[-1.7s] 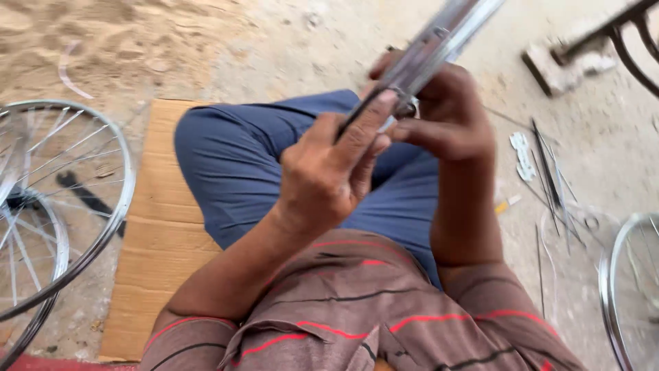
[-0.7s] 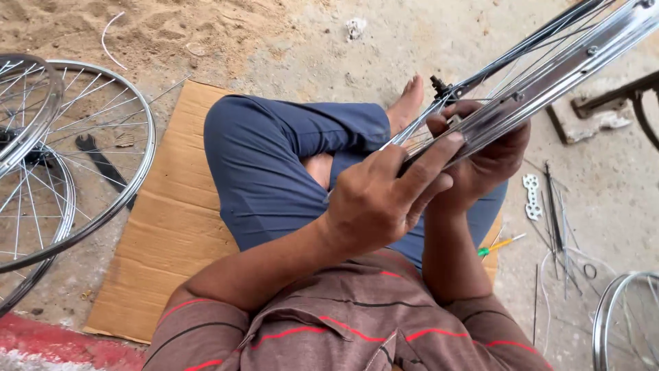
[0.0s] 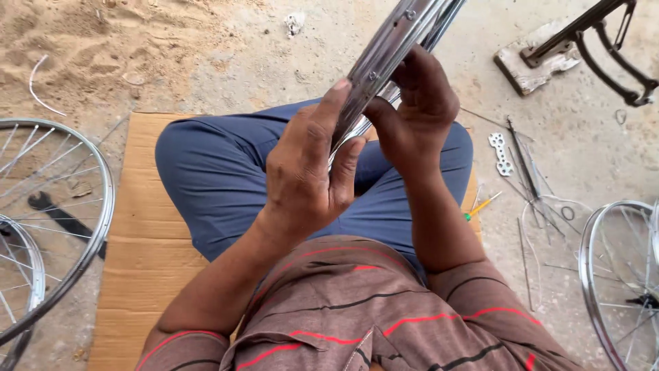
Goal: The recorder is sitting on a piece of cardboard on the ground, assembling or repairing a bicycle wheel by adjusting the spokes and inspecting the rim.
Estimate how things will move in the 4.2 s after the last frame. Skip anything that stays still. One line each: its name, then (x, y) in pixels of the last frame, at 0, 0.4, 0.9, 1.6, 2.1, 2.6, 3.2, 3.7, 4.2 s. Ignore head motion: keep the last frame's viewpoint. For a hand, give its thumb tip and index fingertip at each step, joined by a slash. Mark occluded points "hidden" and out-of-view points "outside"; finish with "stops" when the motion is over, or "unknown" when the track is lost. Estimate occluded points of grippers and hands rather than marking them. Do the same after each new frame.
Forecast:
chrome spoked bicycle wheel: (389, 57) (439, 56) (383, 60) (352, 82) (352, 88) (366, 78) (368, 44) (450, 77) (455, 61)
round metal spoke wrench: (394, 91) (394, 82) (372, 73) (344, 62) (333, 86) (323, 104) hidden hidden hidden
left hand: (362, 138)/(334, 87) (377, 156)/(359, 116) (344, 131)/(325, 98) (330, 125)/(315, 85) (328, 132)/(305, 90) (325, 143)/(308, 99) (331, 145)/(318, 101) (363, 158)/(369, 109) (381, 168)/(385, 129)
right hand: (366, 96)/(401, 51) (393, 123)/(391, 80) (392, 64)/(403, 42) (345, 75)/(354, 53) (353, 99)/(343, 70) (305, 110)/(302, 70) (318, 123)/(309, 79) (384, 158)/(353, 117) (391, 130)/(398, 87)

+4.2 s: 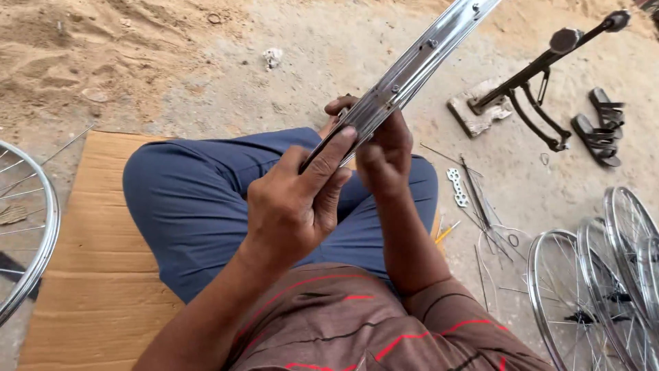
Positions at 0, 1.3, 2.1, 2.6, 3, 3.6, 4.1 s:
chrome spoked bicycle wheel: (414, 70) (367, 82) (320, 72) (351, 78) (347, 82) (278, 111) (264, 97)
round metal spoke wrench: hidden hidden hidden hidden hidden (279, 149) (277, 120)
left hand: (352, 173)/(354, 134) (351, 156)/(278, 98) (309, 160)/(286, 122) (326, 167)/(314, 133) (325, 169)/(313, 134) (277, 179)/(260, 151) (266, 174)/(249, 144)
right hand: (361, 137)/(366, 97) (348, 139)/(335, 96) (330, 132)/(296, 117) (314, 154)/(323, 113) (344, 145)/(324, 119) (264, 160)/(260, 125) (281, 152)/(269, 100)

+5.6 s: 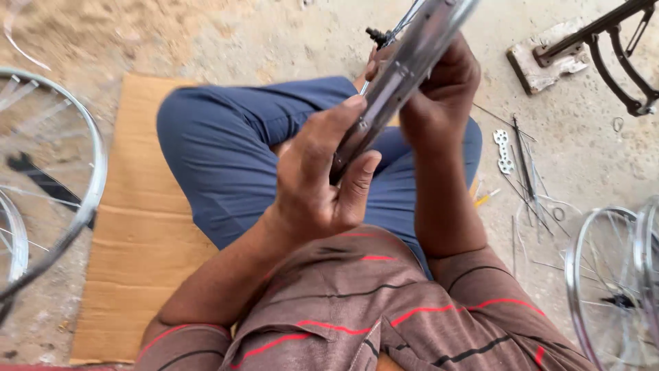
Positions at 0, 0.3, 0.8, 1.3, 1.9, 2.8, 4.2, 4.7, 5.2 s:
chrome spoked bicycle wheel: (404, 70) (390, 44) (413, 38) (408, 25) (422, 14) (408, 46) (430, 18) (423, 26) (427, 21)
round metal spoke wrench: hidden (434, 77) (373, 84) (366, 80) (391, 72) hidden (445, 25) (387, 71) (389, 80)
left hand: (376, 154)/(345, 101) (359, 139)/(351, 99) (384, 116)/(368, 71) (370, 108)/(364, 61) (383, 109)/(380, 66) (385, 130)/(317, 63) (365, 136)/(370, 96) (359, 114)/(362, 63) (363, 126)/(367, 78)
right hand: (395, 72)/(415, 38) (407, 79)/(416, 66) (379, 82)/(376, 54) (341, 91)/(336, 37) (338, 75)/(336, 39) (402, 103)/(367, 62) (430, 39)/(430, 18) (398, 72)/(388, 39) (374, 75)/(374, 33)

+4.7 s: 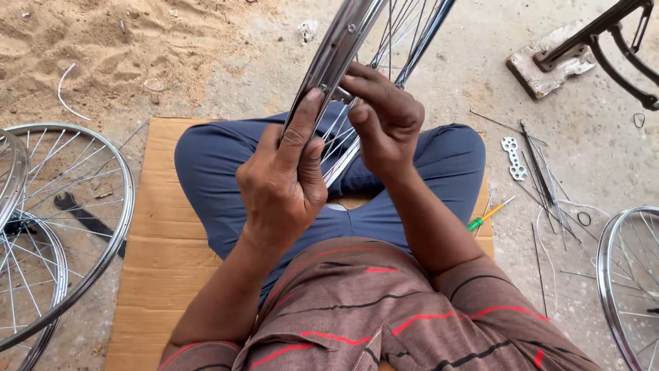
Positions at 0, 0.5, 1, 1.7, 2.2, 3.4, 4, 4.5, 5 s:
chrome spoked bicycle wheel: (362, 57) (365, 52) (374, 53) (378, 69) (367, 68) (359, 61) (321, 111) (303, 164) (319, 156)
round metal spoke wrench: (344, 96) (349, 103) (359, 114) hidden hidden (361, 107) (320, 96) hidden hidden
left hand: (323, 135)/(314, 92) (328, 144)/(322, 104) (332, 154)/(272, 101) (342, 163)/(278, 113) (340, 161)/(280, 112) (324, 171)/(300, 134) (311, 139)/(292, 105) (266, 140)/(242, 110) (259, 143)/(243, 115)
right hand: (352, 96)/(342, 70) (334, 100)/(331, 66) (370, 94)/(350, 55) (313, 123)/(329, 87) (365, 139)/(342, 105) (354, 105)/(368, 74) (327, 93)/(327, 75) unknown

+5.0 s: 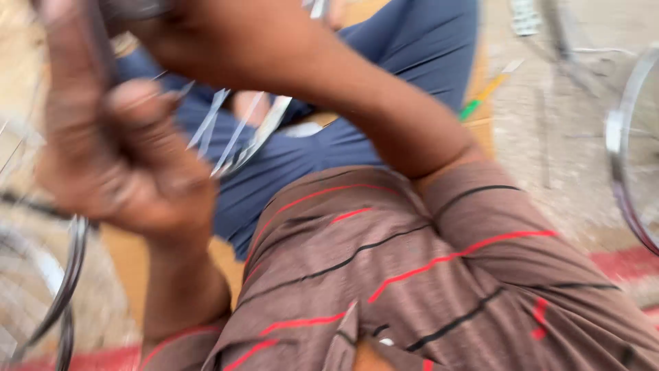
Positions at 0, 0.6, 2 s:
chrome spoked bicycle wheel: (206, 103) outside outside
round metal spoke wrench: hidden (178, 29) (185, 42)
left hand: (69, 112)/(34, 63) (176, 130)/(139, 65) (194, 152)/(147, 92)
right hand: (109, 40)/(92, 8) (230, 69)/(160, 48) (217, 133)/(159, 51)

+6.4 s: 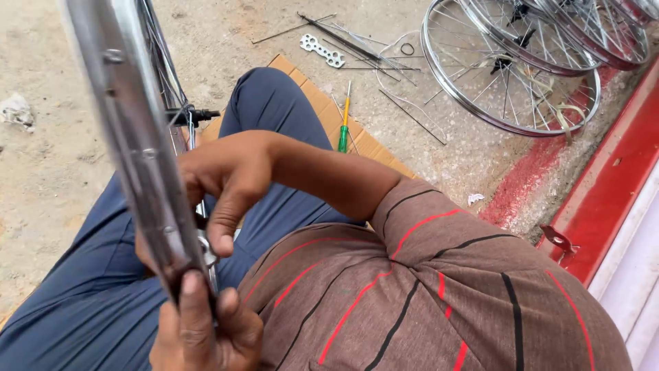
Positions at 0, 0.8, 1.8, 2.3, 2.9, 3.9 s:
chrome spoked bicycle wheel: (149, 139) (92, 155) (135, 141) (127, 180) outside (18, 243)
round metal spoke wrench: (206, 247) (137, 261) (153, 198) (181, 189) (117, 142) (62, 198)
left hand: (205, 325)/(172, 310) (170, 303)/(123, 294) (204, 239)/(161, 223) (217, 244)/(91, 270) (132, 267)/(31, 304) (158, 267)/(54, 273)
right hand: (226, 265)/(185, 272) (135, 274)/(121, 244) (158, 215)/(158, 169) (220, 218)/(184, 216) (131, 191)/(94, 131) (86, 226)/(54, 156)

